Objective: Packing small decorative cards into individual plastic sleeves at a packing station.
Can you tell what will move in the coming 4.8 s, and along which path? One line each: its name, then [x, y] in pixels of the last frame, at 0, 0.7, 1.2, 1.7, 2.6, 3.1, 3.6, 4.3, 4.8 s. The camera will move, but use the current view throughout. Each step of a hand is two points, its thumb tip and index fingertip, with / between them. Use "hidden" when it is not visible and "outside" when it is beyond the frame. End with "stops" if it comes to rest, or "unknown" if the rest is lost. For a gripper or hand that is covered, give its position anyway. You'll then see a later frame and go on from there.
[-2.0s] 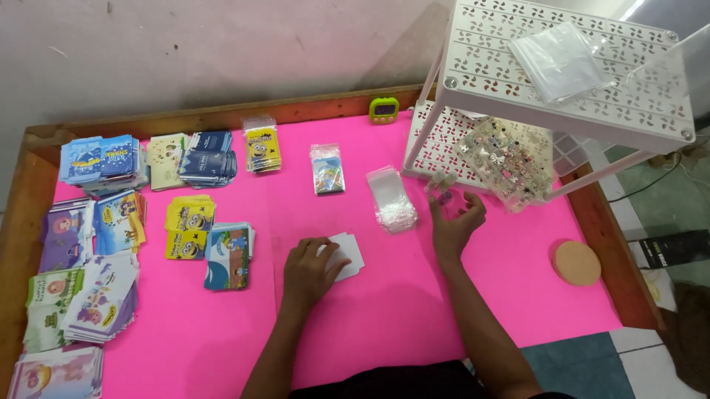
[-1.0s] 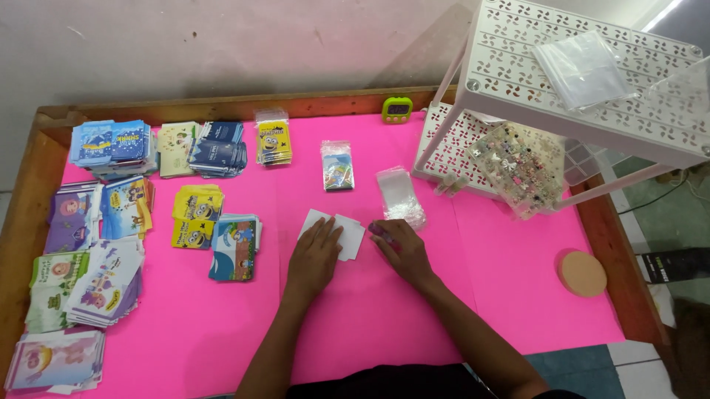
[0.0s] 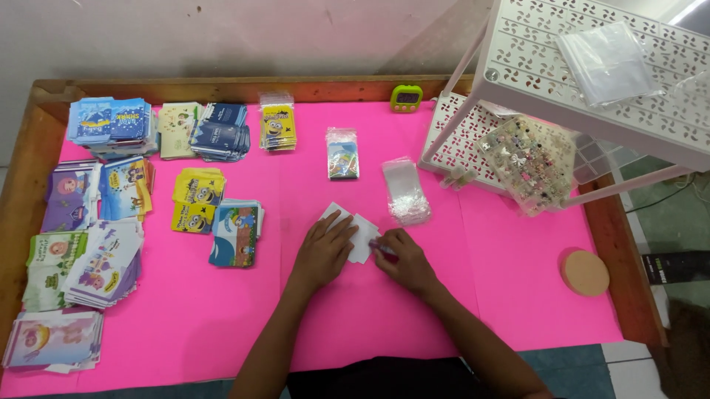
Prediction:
small purple glue applicator: [383, 248] [377, 260] [373, 264] [383, 243] [369, 224] [379, 252] [380, 244] [363, 220] [371, 254]
right hand: [375, 251]/[376, 242] [367, 264]/[367, 254] [364, 268]/[364, 261] [376, 248]/[376, 239] [361, 226]/[362, 217] [373, 256]/[378, 249] [373, 249]/[377, 240] [355, 223]/[360, 217] [365, 258]/[368, 252]

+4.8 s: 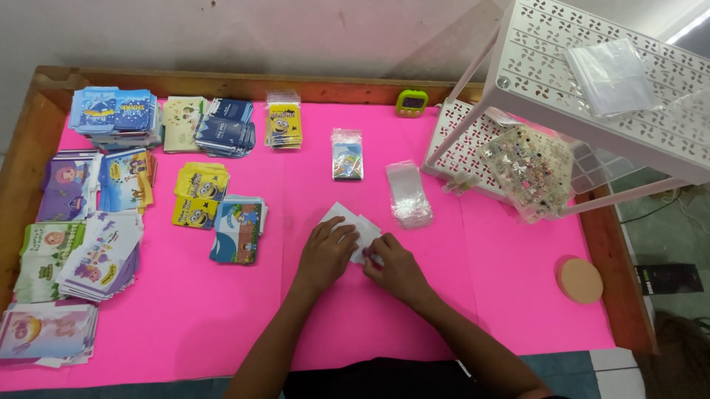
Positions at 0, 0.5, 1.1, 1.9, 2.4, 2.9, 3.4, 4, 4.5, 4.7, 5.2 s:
small purple glue applicator: [374, 256] [377, 262] [373, 225] [381, 250] [380, 258] [372, 223] [368, 221] [377, 260] [382, 253] [380, 231] [373, 225]
left hand: [356, 244]/[356, 236] [356, 244]/[349, 220] [356, 246]/[343, 224] [349, 238]/[348, 226] stops
right hand: [368, 260]/[371, 254] [367, 266]/[374, 259] [365, 228]/[371, 222] [374, 253]/[378, 248] [372, 263]/[377, 256] [363, 225]/[369, 219] [360, 223]/[366, 219] [369, 264]/[374, 258] [374, 255]/[378, 251] [371, 234]/[377, 229] [365, 227]/[372, 224]

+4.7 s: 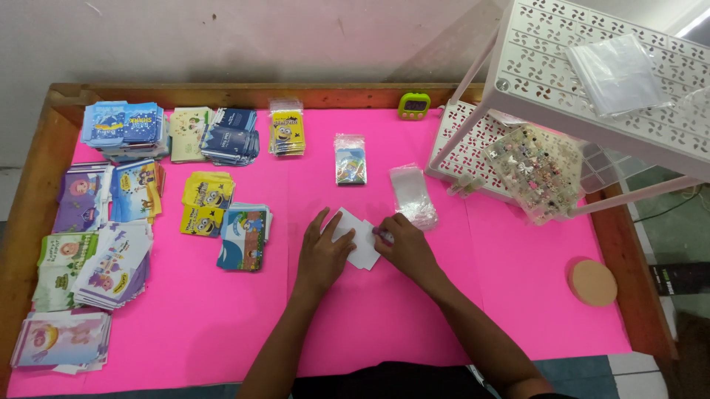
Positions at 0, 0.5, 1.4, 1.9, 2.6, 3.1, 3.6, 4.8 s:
small purple glue applicator: [384, 235] [377, 229] [385, 244] [391, 252] [386, 255] [379, 229] [385, 239] [385, 236]
right hand: [375, 238]/[381, 232] [369, 231]/[376, 227] [379, 249]/[385, 243] [382, 256]/[389, 251] [377, 261]/[383, 253] [370, 230]/[377, 226] [375, 240]/[382, 235] [375, 240]/[383, 234]

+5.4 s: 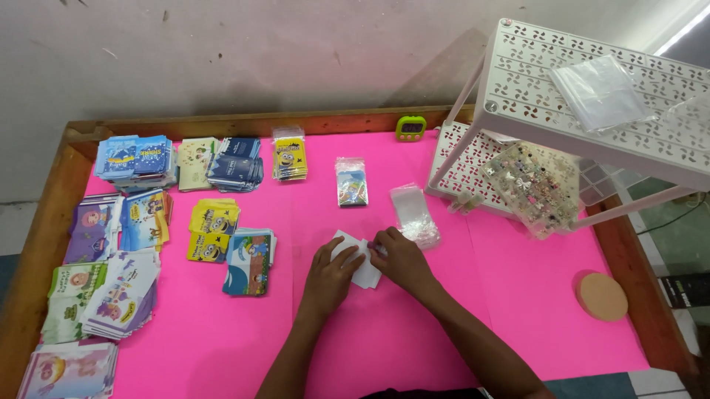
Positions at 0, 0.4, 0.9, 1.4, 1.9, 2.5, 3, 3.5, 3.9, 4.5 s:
small purple glue applicator: [378, 249] [377, 247] [375, 247] [373, 245] [384, 280] [392, 263] [374, 250] [370, 248] [382, 274] [393, 272]
right hand: [371, 251]/[377, 246] [370, 249]/[375, 244] [368, 249]/[374, 245] [367, 247]/[371, 243] [377, 284]/[382, 278] [384, 269]/[389, 263] [366, 251]/[371, 247] [362, 249]/[370, 245] [374, 280]/[380, 274] [382, 277]/[389, 270]

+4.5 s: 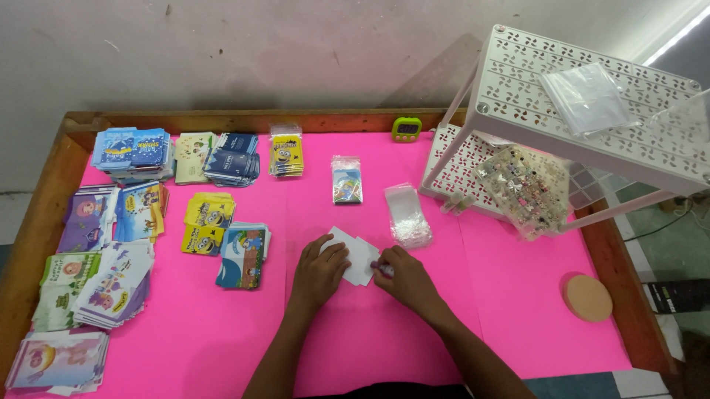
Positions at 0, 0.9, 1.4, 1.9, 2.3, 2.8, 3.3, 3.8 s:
white die-cut paper card: [348, 256] [345, 256] [347, 256] [348, 256] [349, 256] [359, 267] [354, 263] [352, 260]
small purple glue applicator: [384, 268] [369, 248] [365, 244] [380, 281] [437, 239] [466, 223] [455, 216] [455, 216]
left hand: [349, 262]/[346, 252] [344, 262]/[353, 259] [345, 262]/[353, 259] [349, 261]/[350, 257] [346, 263]/[357, 254] [350, 269]/[363, 262] [377, 309]/[365, 251] [359, 286]/[363, 250]
right hand: [373, 273]/[381, 266] [361, 251]/[368, 247] [358, 246]/[362, 243] [373, 285]/[375, 279] [425, 244]/[430, 231] [451, 224]/[466, 217] [430, 243]/[446, 238] [376, 280]/[379, 275]

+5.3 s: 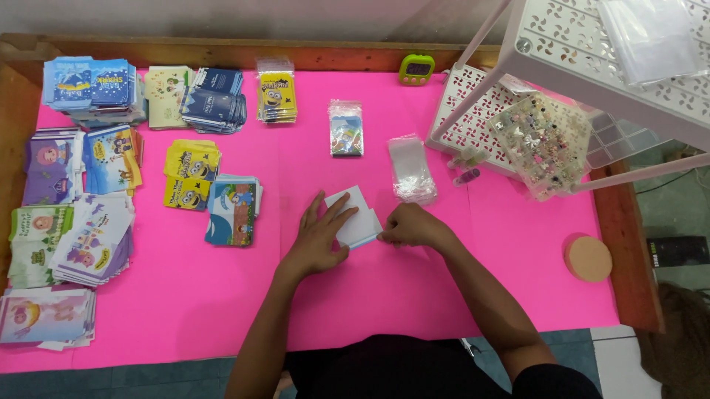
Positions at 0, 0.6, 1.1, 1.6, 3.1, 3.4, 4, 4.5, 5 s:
white die-cut paper card: [353, 218] [349, 219] [353, 219] [352, 219] [353, 235] [351, 236] stops
left hand: [344, 251]/[357, 210] [345, 252]/[357, 210] [346, 252]/[357, 211] [347, 254]/[359, 211] [356, 225]/[360, 218] [355, 227]/[357, 223] stops
right hand: [384, 239]/[389, 244] [356, 250]/[363, 254] [391, 235]/[398, 239] [370, 246]/[378, 250] [378, 222]/[373, 219] [369, 209]/[373, 213] [359, 221]/[363, 227] [378, 223]/[385, 229] [360, 221]/[366, 228]

